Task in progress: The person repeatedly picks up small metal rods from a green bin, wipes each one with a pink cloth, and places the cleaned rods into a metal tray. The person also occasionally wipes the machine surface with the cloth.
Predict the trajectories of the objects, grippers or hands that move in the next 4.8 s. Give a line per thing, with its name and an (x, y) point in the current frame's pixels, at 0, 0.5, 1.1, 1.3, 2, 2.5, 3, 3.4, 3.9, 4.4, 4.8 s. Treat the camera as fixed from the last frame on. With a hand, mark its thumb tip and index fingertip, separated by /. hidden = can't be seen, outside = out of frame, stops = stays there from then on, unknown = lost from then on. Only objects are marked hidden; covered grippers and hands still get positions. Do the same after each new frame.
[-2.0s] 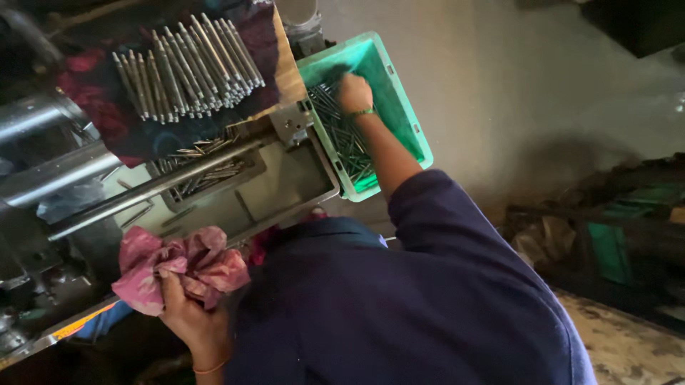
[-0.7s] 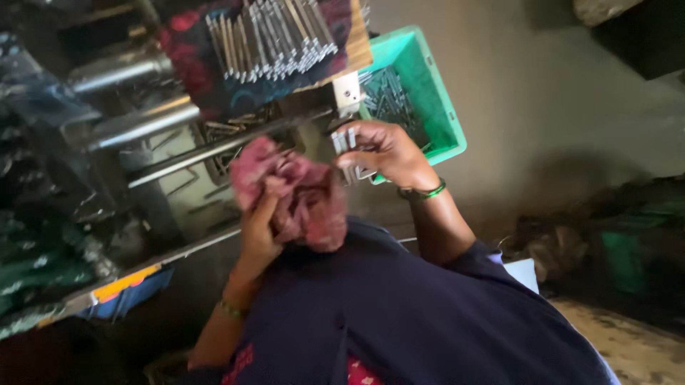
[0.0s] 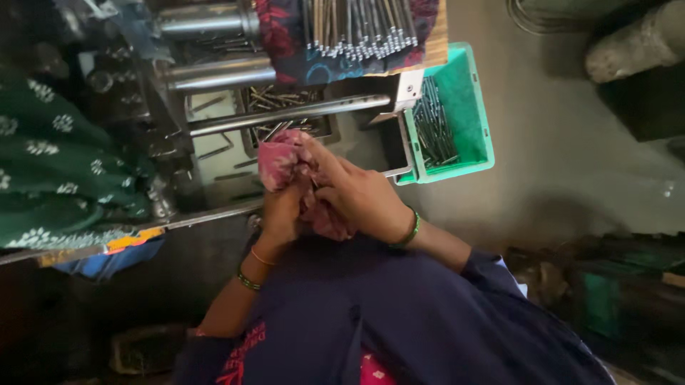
pink cloth: (300, 180) (274, 189) (222, 191) (198, 216) (174, 236) (188, 236) (171, 237) (184, 215) (273, 186) (300, 196) (313, 195)
small bunch of metal rods: (330, 165) (288, 187) hidden hidden hidden hidden hidden hidden (278, 179) (301, 176) (312, 174)
small metal rod: hidden hidden (244, 113) (157, 30) outside outside outside hidden hidden hidden hidden
small metal rod: hidden hidden hidden hidden hidden hidden hidden hidden hidden (337, 171) (349, 149)
left hand: (304, 171)/(308, 168) (272, 167)/(277, 153) (238, 182)/(213, 163) (215, 202)/(183, 199) (155, 218)/(163, 199) (165, 217)/(174, 197) (162, 221)/(164, 207) (186, 216)/(196, 208) (263, 160)/(279, 159) (286, 165)/(314, 165) (290, 165)/(317, 154)
right hand: (320, 194)/(306, 139) (292, 206)/(282, 149) (243, 125)/(230, 88) (152, 47)/(148, 42) outside/(102, 5) outside outside (121, 56)/(108, 8) (305, 162)/(302, 149) (350, 156)/(344, 148) (347, 153)/(332, 147)

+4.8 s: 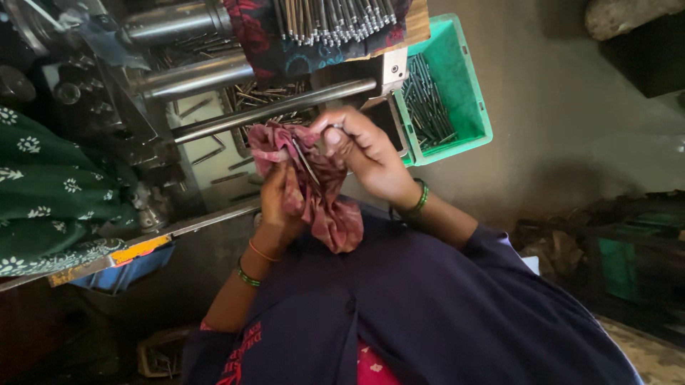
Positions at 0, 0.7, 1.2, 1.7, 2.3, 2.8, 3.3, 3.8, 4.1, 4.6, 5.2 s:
pink cloth: (308, 184) (305, 183) (287, 188) (175, 215) (197, 212) (195, 210) (184, 210) (169, 208) stops
small metal rod: (334, 130) (328, 139) (322, 119) outside hidden hidden hidden hidden hidden hidden hidden
left hand: (282, 156)/(308, 143) (312, 172)/(320, 163) (294, 175)/(295, 156) (207, 203)/(201, 192) (192, 197)/(179, 183) (193, 194)/(183, 180) (166, 202)/(171, 179) (194, 194)/(177, 172) (199, 191)/(177, 174) (207, 187)/(180, 176) (217, 182)/(184, 178)
right hand: (333, 134)/(317, 130) (320, 159)/(309, 139) (305, 132)/(306, 124) outside outside outside (349, 6)/outside (344, 35)/outside (340, 36)/outside (339, 35)/outside (340, 24)/(336, 7)

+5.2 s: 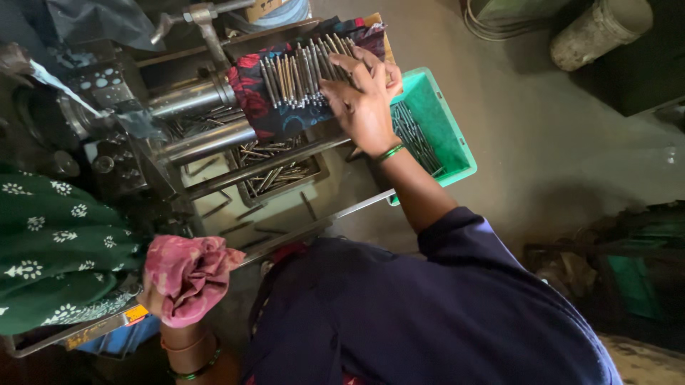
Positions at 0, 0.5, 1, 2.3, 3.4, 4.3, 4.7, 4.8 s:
pink cloth: (190, 277) (185, 280) (150, 293) (170, 273) (305, 220) (241, 253) (268, 219) (278, 225)
small metal rod: hidden hidden hidden hidden (314, 196) (332, 63) hidden hidden
left hand: (232, 247)/(204, 249) (221, 257)/(192, 260) (166, 273)/(147, 272) (172, 266)/(151, 247) (308, 219)/(303, 207) (247, 245)/(238, 236) (268, 215)/(276, 201) (283, 210)/(278, 194)
right hand: (327, 97)/(323, 85) (333, 152)/(327, 145) (492, 129)/(495, 127) (403, 124)/(403, 122) (316, 183)/(321, 182) (312, 39)/(315, 29) (279, 187)/(279, 179) (272, 199)/(272, 194)

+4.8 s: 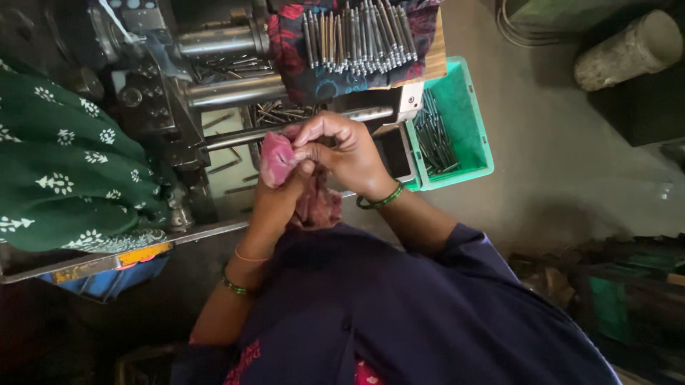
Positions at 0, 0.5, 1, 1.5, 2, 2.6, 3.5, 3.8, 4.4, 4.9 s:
pink cloth: (300, 180) (280, 193) (210, 204) (202, 230) (199, 235) (197, 237) (191, 235) (191, 235) (194, 226) (224, 183)
small metal rod: (296, 152) (301, 163) (257, 134) (142, 55) (96, 34) (117, 16) (107, 33) (81, 37) hidden hidden
left hand: (307, 165)/(304, 149) (294, 184)/(290, 173) (229, 199)/(207, 199) (198, 221)/(195, 211) (194, 229)/(196, 221) (190, 228)/(188, 225) (186, 229)/(184, 220) (186, 230)/(183, 220) (189, 223)/(184, 212) (250, 198)/(254, 175)
right hand: (301, 150)/(303, 144) (311, 147)/(305, 143) (261, 155)/(251, 131) (153, 63)/(155, 60) (91, 29)/(108, 31) (158, 8)/(147, 2) (129, 32)/(116, 24) (107, 33)/(88, 16) (149, 80)/(118, 48) (312, 156)/(289, 121)

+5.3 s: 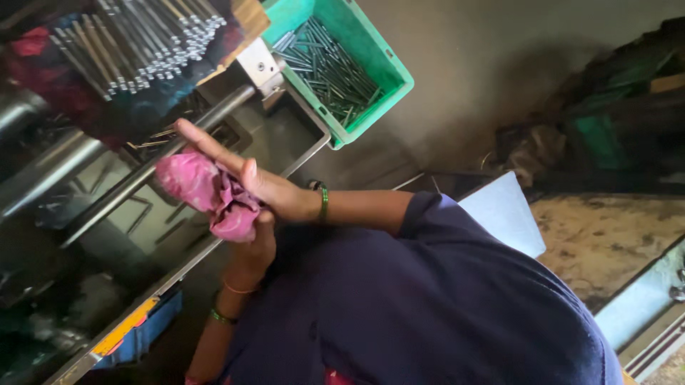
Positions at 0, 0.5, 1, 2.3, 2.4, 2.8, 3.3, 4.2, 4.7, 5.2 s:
pink cloth: (210, 195) (177, 201) (208, 218) (271, 213) (263, 219) (221, 240) (201, 258) (211, 254) (221, 240) (225, 241)
small metal rod: hidden hidden hidden hidden (246, 185) (189, 1) hidden hidden hidden hidden
left hand: (265, 213)/(259, 193) (208, 198)/(173, 189) (215, 218)/(191, 211) (268, 200)/(266, 185) (264, 207)/(260, 201) (213, 235)/(216, 229) (184, 257)/(186, 239) (175, 262)/(192, 276) (190, 245)/(207, 257) (191, 243)/(208, 257)
right hand: (253, 170)/(192, 135) (304, 144)/(265, 143) (334, 110)/(325, 109) (251, 192)/(253, 181) (235, 172)/(240, 165) outside outside (312, 79)/(313, 79) (306, 86)/(301, 67) (310, 76)/(317, 73)

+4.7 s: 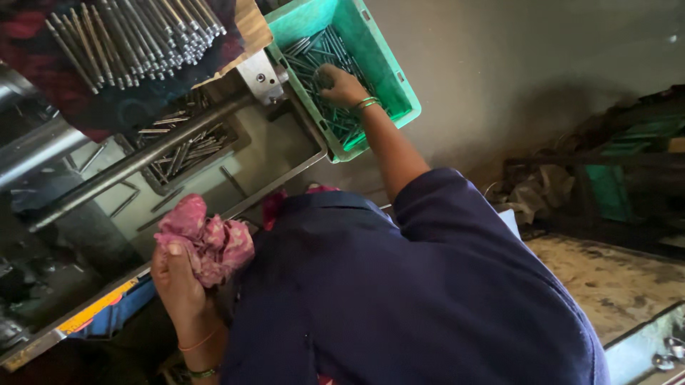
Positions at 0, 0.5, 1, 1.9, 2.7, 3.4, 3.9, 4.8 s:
pink cloth: (205, 242) (209, 243) (206, 249) (206, 240) (225, 191) (191, 241) (161, 250) (233, 239)
small metal rod: hidden hidden hidden hidden (234, 178) (125, 38) (119, 77) (219, 219)
left hand: (173, 244)/(189, 257) (174, 242)/(190, 257) (179, 255)/(186, 238) (175, 237)/(193, 250) (254, 197)/(230, 174) (197, 242)/(190, 235) (164, 256)/(164, 245) (241, 226)/(229, 220)
right hand: (320, 91)/(317, 70) (324, 81)/(333, 78) (325, 93)/(322, 86) (313, 87)/(312, 78) (236, 188)/(223, 184) (97, 1)/outside (77, 36)/(77, 39) (216, 197)/(212, 206)

